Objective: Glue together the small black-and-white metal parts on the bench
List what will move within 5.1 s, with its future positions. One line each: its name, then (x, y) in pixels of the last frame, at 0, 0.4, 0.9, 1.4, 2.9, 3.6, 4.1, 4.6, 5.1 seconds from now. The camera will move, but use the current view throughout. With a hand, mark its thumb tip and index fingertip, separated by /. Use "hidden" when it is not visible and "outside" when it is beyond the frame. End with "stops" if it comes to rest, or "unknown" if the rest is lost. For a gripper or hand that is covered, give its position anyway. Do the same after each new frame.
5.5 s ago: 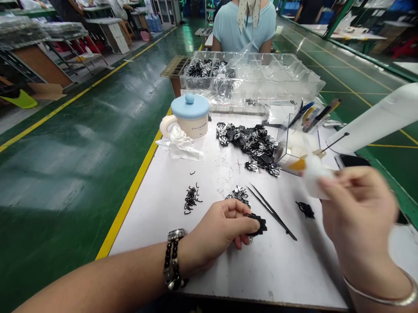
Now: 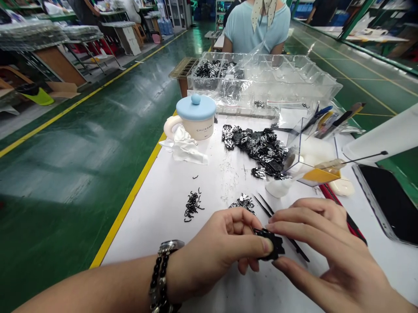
black-and-white metal part: (269, 244) (268, 244) (269, 244) (268, 245) (269, 249) (268, 243) (269, 238) (276, 244) (277, 263)
left hand: (285, 248)/(263, 236) (284, 246)/(262, 235) (283, 244)/(263, 236) (281, 245)/(263, 235) (256, 249)/(264, 247) (254, 244)/(261, 245) (282, 252)/(270, 237) (289, 248)/(272, 235) (264, 272)/(283, 261)
right hand: (276, 251)/(271, 231) (276, 251)/(270, 230) (276, 251)/(271, 231) (278, 252)/(272, 232) (286, 246)/(277, 242) (282, 242)/(272, 236) (277, 247)/(273, 237) (283, 248)/(279, 234) (308, 280)/(284, 272)

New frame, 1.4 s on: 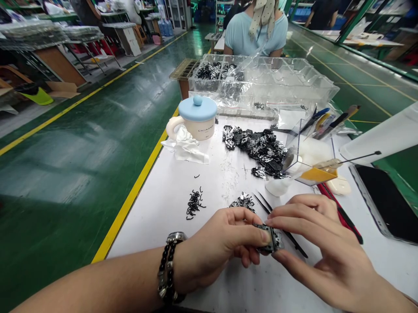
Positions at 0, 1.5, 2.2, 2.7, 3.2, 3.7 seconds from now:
black-and-white metal part: (268, 239) (269, 243) (268, 238) (269, 233) (276, 238) (276, 255)
left hand: (281, 238)/(264, 230) (257, 243)/(264, 242) (254, 239)/(261, 239) (281, 245)/(270, 232) (288, 240)/(272, 230) (264, 264)/(282, 253)
right hand: (278, 246)/(272, 227) (285, 240)/(276, 236) (282, 236)/(272, 231) (277, 241)/(272, 232) (283, 241)/(278, 229) (306, 271)/(283, 263)

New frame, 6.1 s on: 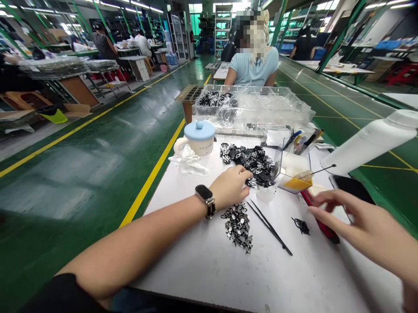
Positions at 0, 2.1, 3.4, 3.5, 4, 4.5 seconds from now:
small white glue bottle: (266, 193) hidden (312, 245) (312, 244) (314, 246) hidden
black-and-white metal part: (251, 182) (254, 218) stops
left hand: (249, 189)/(255, 184) (264, 242)/(249, 223) (264, 240)/(249, 223) (264, 240)/(249, 223) (264, 240)/(250, 223) (258, 230)/(259, 218)

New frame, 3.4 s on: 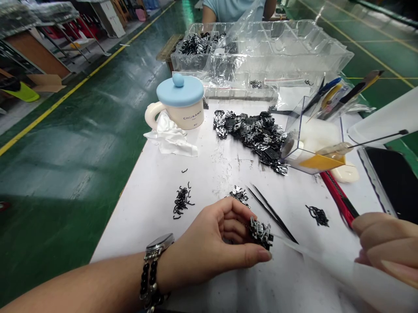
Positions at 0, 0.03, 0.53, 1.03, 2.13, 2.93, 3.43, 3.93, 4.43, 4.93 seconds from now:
small white glue bottle: (366, 280) (366, 279) (366, 279) hidden (268, 174) stops
black-and-white metal part: (261, 233) (261, 233) (260, 232) (260, 234) (237, 223) (248, 236) (255, 240) (256, 243) (259, 241) (255, 239)
tiny metal ornament piece: hidden hidden hidden hidden hidden (270, 219) (265, 220) (263, 217) (260, 216) (267, 214)
left hand: (275, 261)/(251, 225) (275, 262)/(251, 224) (275, 261)/(251, 224) (266, 246)/(265, 220) (237, 228)/(245, 210) (250, 228)/(251, 217) (263, 273)/(260, 226) (266, 271)/(261, 225) (269, 266)/(262, 222) (262, 261)/(263, 225)
right hand: (350, 265)/(350, 279) (350, 267)/(348, 278) (354, 273)/(353, 277) unknown

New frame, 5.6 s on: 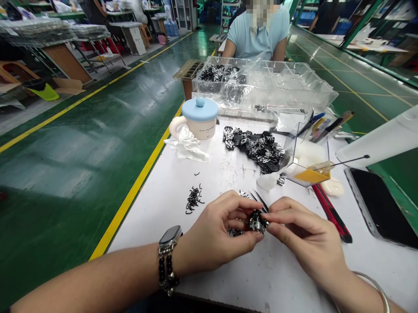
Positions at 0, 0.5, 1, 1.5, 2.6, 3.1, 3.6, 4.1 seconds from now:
black-and-white metal part: (257, 223) (257, 220) (259, 221) (259, 223) (265, 228) (264, 229) stops
tiny metal ornament piece: (264, 220) (263, 219) (265, 222) (265, 224) (269, 227) (268, 229) stops
left hand: (267, 240)/(264, 210) (265, 239)/(263, 210) (266, 238)/(262, 210) (265, 238)/(262, 211) (272, 251)/(272, 217) (269, 252)/(272, 219) (272, 255)/(270, 221) (268, 257)/(265, 221)
right hand: (269, 225)/(263, 221) (271, 223)/(265, 221) (273, 227)/(269, 226) (272, 229)/(270, 229) (277, 229)/(279, 240) (275, 233)/(275, 238) (274, 231)/(282, 244) (267, 229)/(274, 236)

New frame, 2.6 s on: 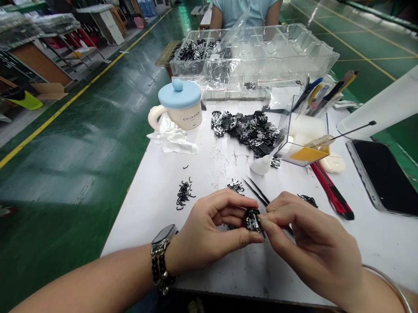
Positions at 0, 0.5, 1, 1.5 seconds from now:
left hand: (262, 244)/(262, 208) (260, 245)/(261, 210) (262, 249)/(259, 212) (259, 251)/(254, 212)
right hand: (267, 220)/(269, 233) (265, 225)/(264, 231) (265, 222)/(273, 236) (257, 221)/(265, 227)

